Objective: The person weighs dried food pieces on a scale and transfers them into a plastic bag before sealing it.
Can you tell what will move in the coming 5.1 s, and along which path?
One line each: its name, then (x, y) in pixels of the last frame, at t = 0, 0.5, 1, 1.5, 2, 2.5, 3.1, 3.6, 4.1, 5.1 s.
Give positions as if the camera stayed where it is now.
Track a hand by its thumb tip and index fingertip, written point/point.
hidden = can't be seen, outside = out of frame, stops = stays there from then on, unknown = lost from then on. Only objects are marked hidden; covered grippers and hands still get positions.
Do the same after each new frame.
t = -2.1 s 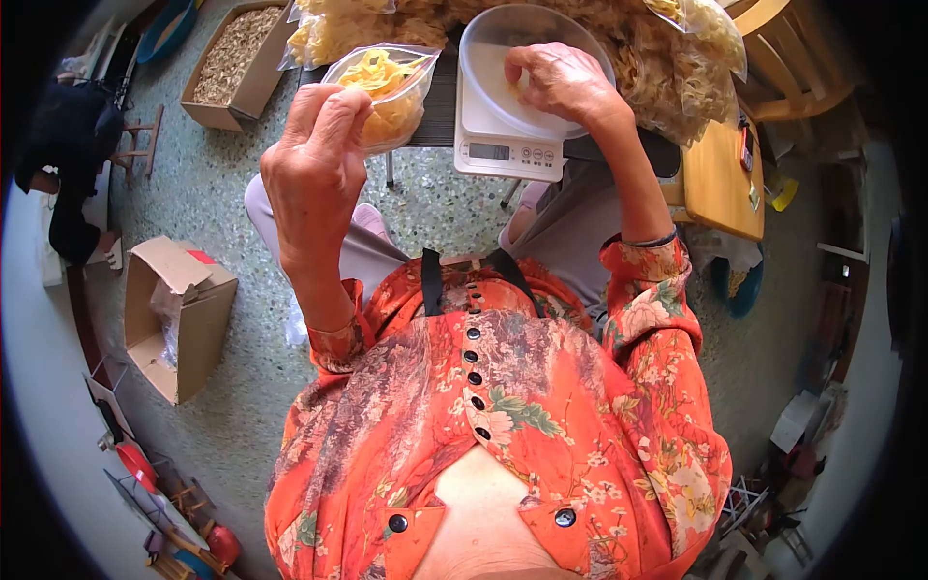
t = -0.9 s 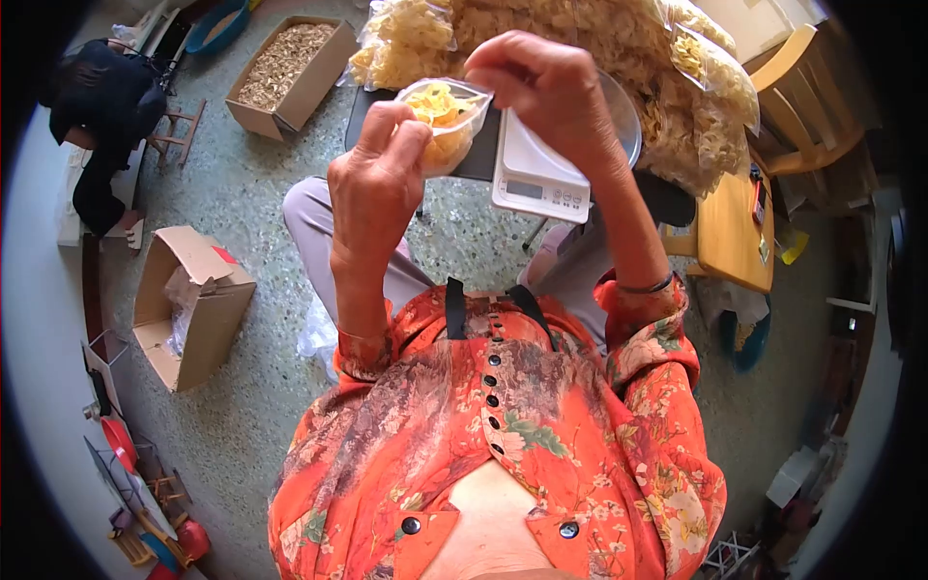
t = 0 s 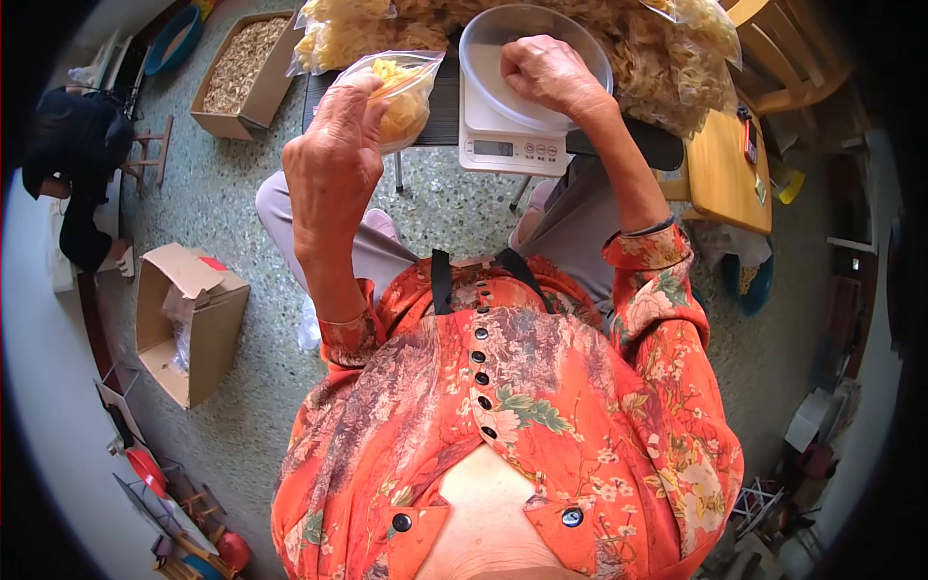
small zip bag of dried yellow strips: (394, 101) (393, 96) (391, 110) (390, 98) (396, 98) (399, 91) (384, 98) (349, 84) (333, 107) (328, 128)
left hand: (375, 106)/(372, 81) (389, 103)/(386, 92) (377, 111)/(366, 102) (363, 108)/(356, 97) (361, 94)/(352, 86) (363, 96)/(356, 89) (340, 94)/(338, 87) (303, 86)/(300, 82) (284, 111)/(281, 109) (281, 130)/(279, 125)
right hand: (512, 75)/(515, 70) (483, 41)/(467, 19) (410, 99)/(411, 87) (418, 72)/(413, 56) (419, 59)/(413, 49) (507, 78)/(513, 54) (670, 292)/(664, 292) (628, 279)/(637, 270) (631, 300)/(639, 293) (637, 308)/(642, 302)

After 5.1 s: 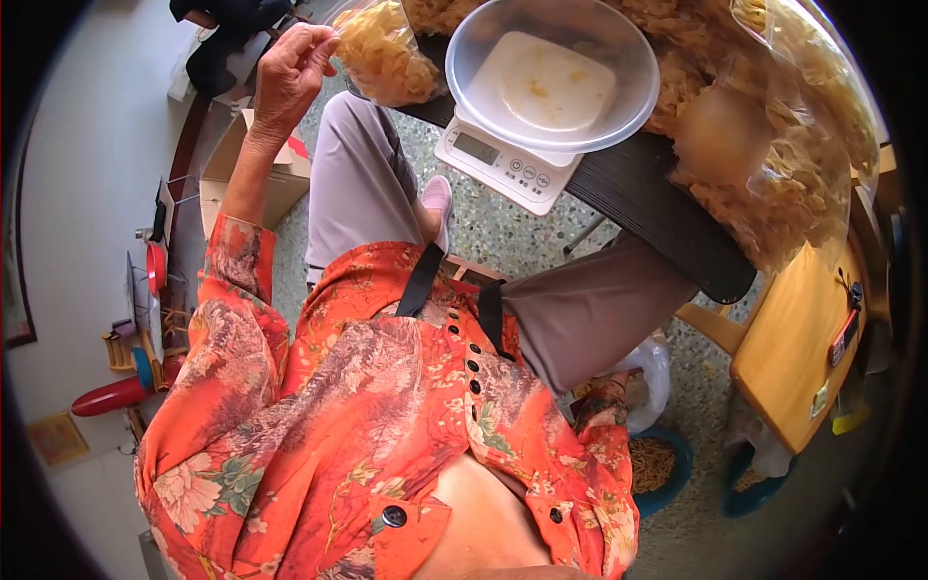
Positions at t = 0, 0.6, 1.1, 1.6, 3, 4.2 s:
small zip bag of dried yellow strips: (383, 55) (374, 50) (375, 44) (378, 38) (408, 55) (394, 59)
handful of dried yellow strips: hidden hidden hidden (602, 367) (601, 376) (673, 408)
left hand: (336, 43)/(336, 39) (315, 51)/(323, 40) (324, 43)/(328, 30) (324, 40)/(329, 25) (362, 48)/(365, 41) (363, 51)/(361, 45)
right hand: (633, 362)/(641, 358) (630, 373)/(635, 370) (620, 358)/(620, 355) (622, 358)/(624, 355) (607, 373)/(610, 367) (672, 419)/(687, 393)

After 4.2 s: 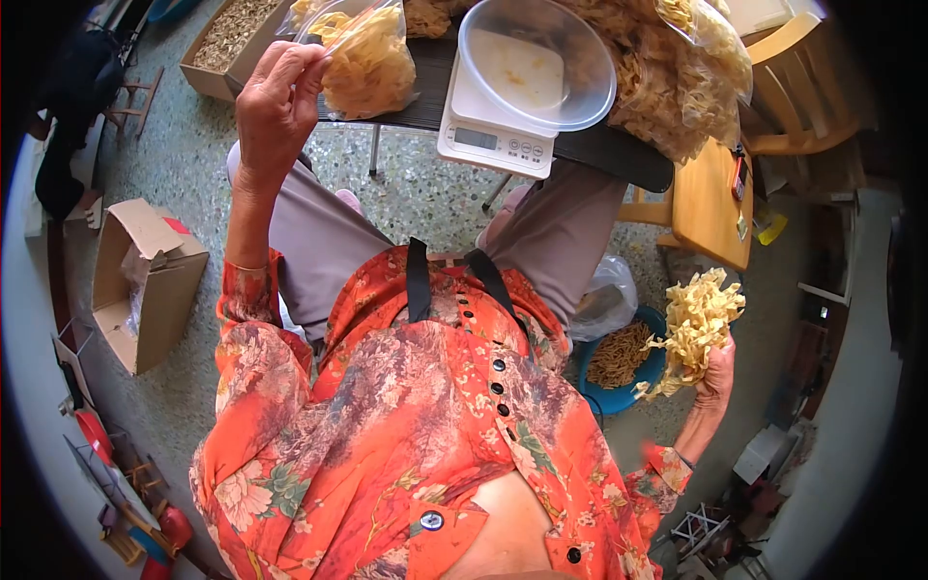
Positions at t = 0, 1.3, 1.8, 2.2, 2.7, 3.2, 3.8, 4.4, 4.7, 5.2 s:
small zip bag of dried yellow strips: (361, 62) (392, 68) (400, 68) (414, 67) (412, 55) (404, 46) (399, 51) (404, 56) (396, 50) (325, 80)
handful of dried yellow strips: (697, 326) (743, 172) (684, 104) (674, 89) (647, 18) (589, 23) (572, 53) (590, 54) stops
left hand: (325, 59)/(322, 53) (348, 66)/(348, 59) (361, 67)/(356, 61) (373, 63)/(370, 56) (368, 54)/(365, 47) (363, 48)/(362, 40) (362, 54)/(362, 46) (364, 58)/(361, 51) (355, 44)/(350, 39) (304, 117)/(283, 102)
right hand: (702, 336)/(703, 310) (766, 192)/(751, 138) (690, 70)/(688, 53) (681, 43)/(681, 38) (652, 47)/(643, 23) (601, 61)/(592, 23) (593, 90)/(565, 17) (641, 49)/(644, 40) (586, 165)/(605, 158) outside

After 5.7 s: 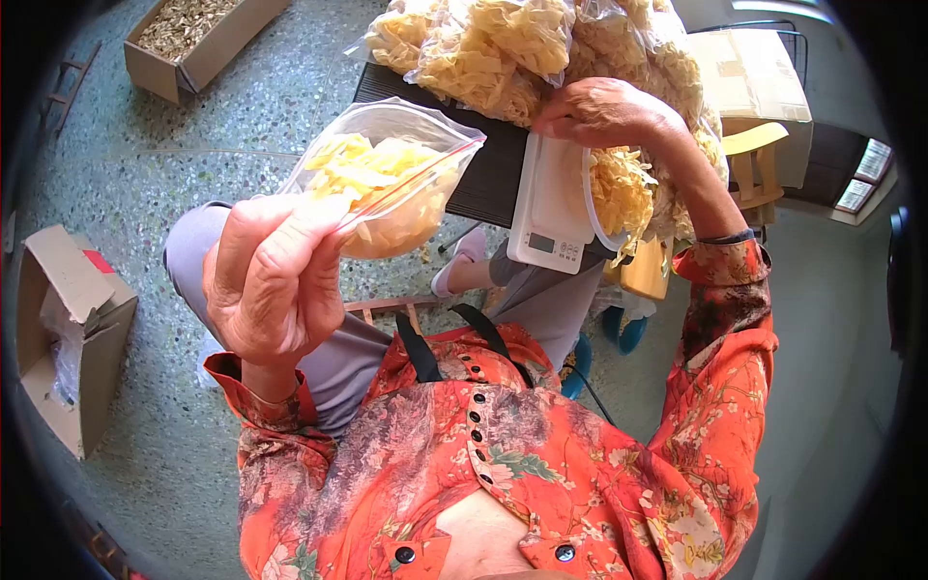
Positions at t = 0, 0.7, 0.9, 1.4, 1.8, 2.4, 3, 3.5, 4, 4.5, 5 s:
small zip bag of dried yellow strips: (386, 181) (385, 182) (386, 179) (383, 176) (390, 167) (363, 160) (346, 163) (459, 150) (495, 127) (493, 152) (496, 191)
single dried yellow strip: (431, 252) (431, 252) (431, 252) (431, 252) (431, 252) (431, 252) (431, 252) hidden hidden hidden (744, 187)
left hand: (342, 218)/(330, 200) (340, 205)/(328, 187) (340, 195)/(329, 180) (334, 185)/(325, 174) (343, 153)/(337, 142) (316, 141)/(309, 130) (283, 139)/(271, 134) (404, 203)/(393, 128) (488, 130)/(435, 95) (458, 105)/(440, 98) (451, 147)/(452, 140)
right hand: (558, 126)/(553, 130) (557, 121)/(553, 126) (568, 119)/(562, 122) (627, 131)/(620, 127) (634, 201)/(631, 194) (648, 257)/(658, 252) (451, 274)/(447, 270) (416, 208)/(416, 208) (409, 220)/(409, 222) (477, 303)/(474, 297) (763, 234)/(767, 228)

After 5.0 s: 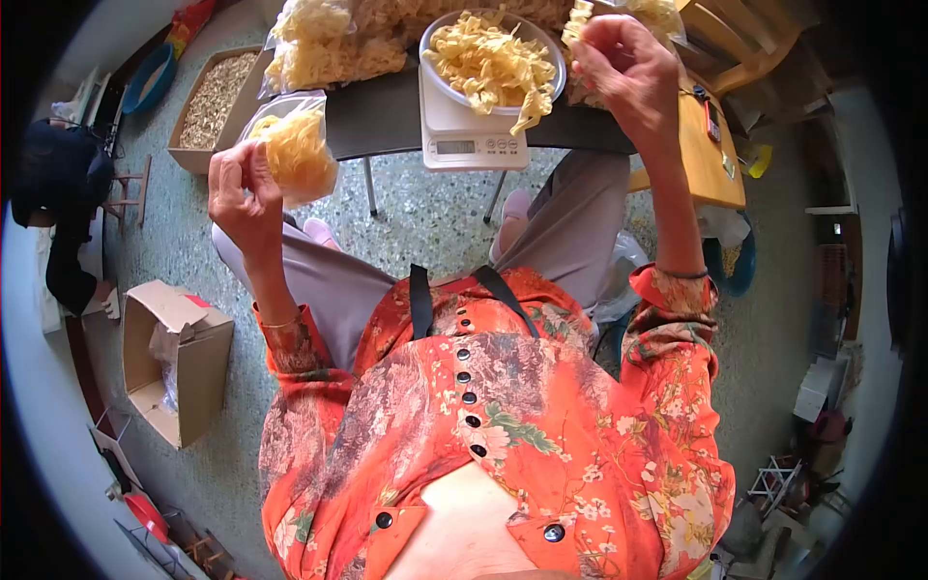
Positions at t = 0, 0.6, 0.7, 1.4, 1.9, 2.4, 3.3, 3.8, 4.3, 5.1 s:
small zip bag of dried yellow strips: (294, 151) (302, 149) (304, 146) (250, 166) (217, 179) (179, 205) (269, 155) (260, 168) (300, 210) (348, 240)
left hand: (257, 147)/(255, 145) (271, 140)/(266, 137) (265, 144)/(261, 140) (218, 150)/(212, 149) (181, 159)/(176, 159) (145, 182)/(139, 186) (240, 140)/(238, 132) (229, 171)/(220, 168) (300, 230)/(291, 225) (349, 272)/(339, 246)
right hand: (574, 42)/(580, 34) (587, 43)/(584, 43) (641, 104)/(642, 106) (627, 295)/(633, 298) (573, 194)/(573, 182) (568, 186)/(569, 183) (616, 248)/(620, 238) (499, 155)/(515, 131) (404, 199)/(406, 157) (374, 240)/(374, 223)

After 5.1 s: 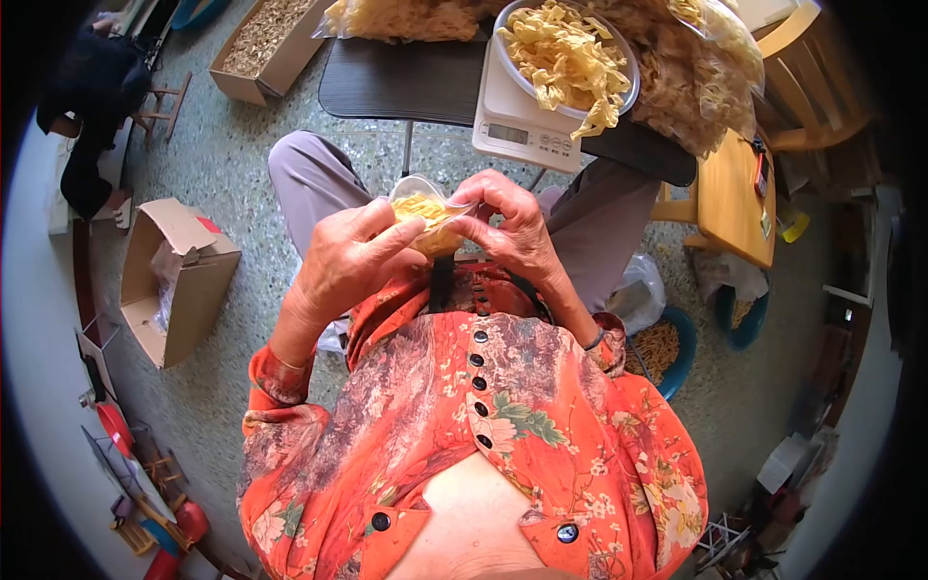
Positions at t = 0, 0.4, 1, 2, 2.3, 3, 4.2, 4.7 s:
small zip bag of dried yellow strips: (425, 220) (437, 221) (452, 239) (437, 234) (415, 217) (345, 90) (414, 129) (413, 134)
left hand: (419, 257)/(418, 226) (428, 241)/(424, 218) (425, 250)/(423, 240) (407, 254)/(398, 237) (379, 214)/(369, 193) (360, 149)/(350, 50) (442, 197)/(400, 91) (428, 207)/(394, 113)
right hand: (451, 226)/(455, 207) (466, 221)/(475, 213) (466, 233)/(475, 224) (461, 230)/(469, 225) (452, 193)/(461, 189) (469, 25)/outside (469, 41)/(463, 18) (453, 94)/(464, 28)

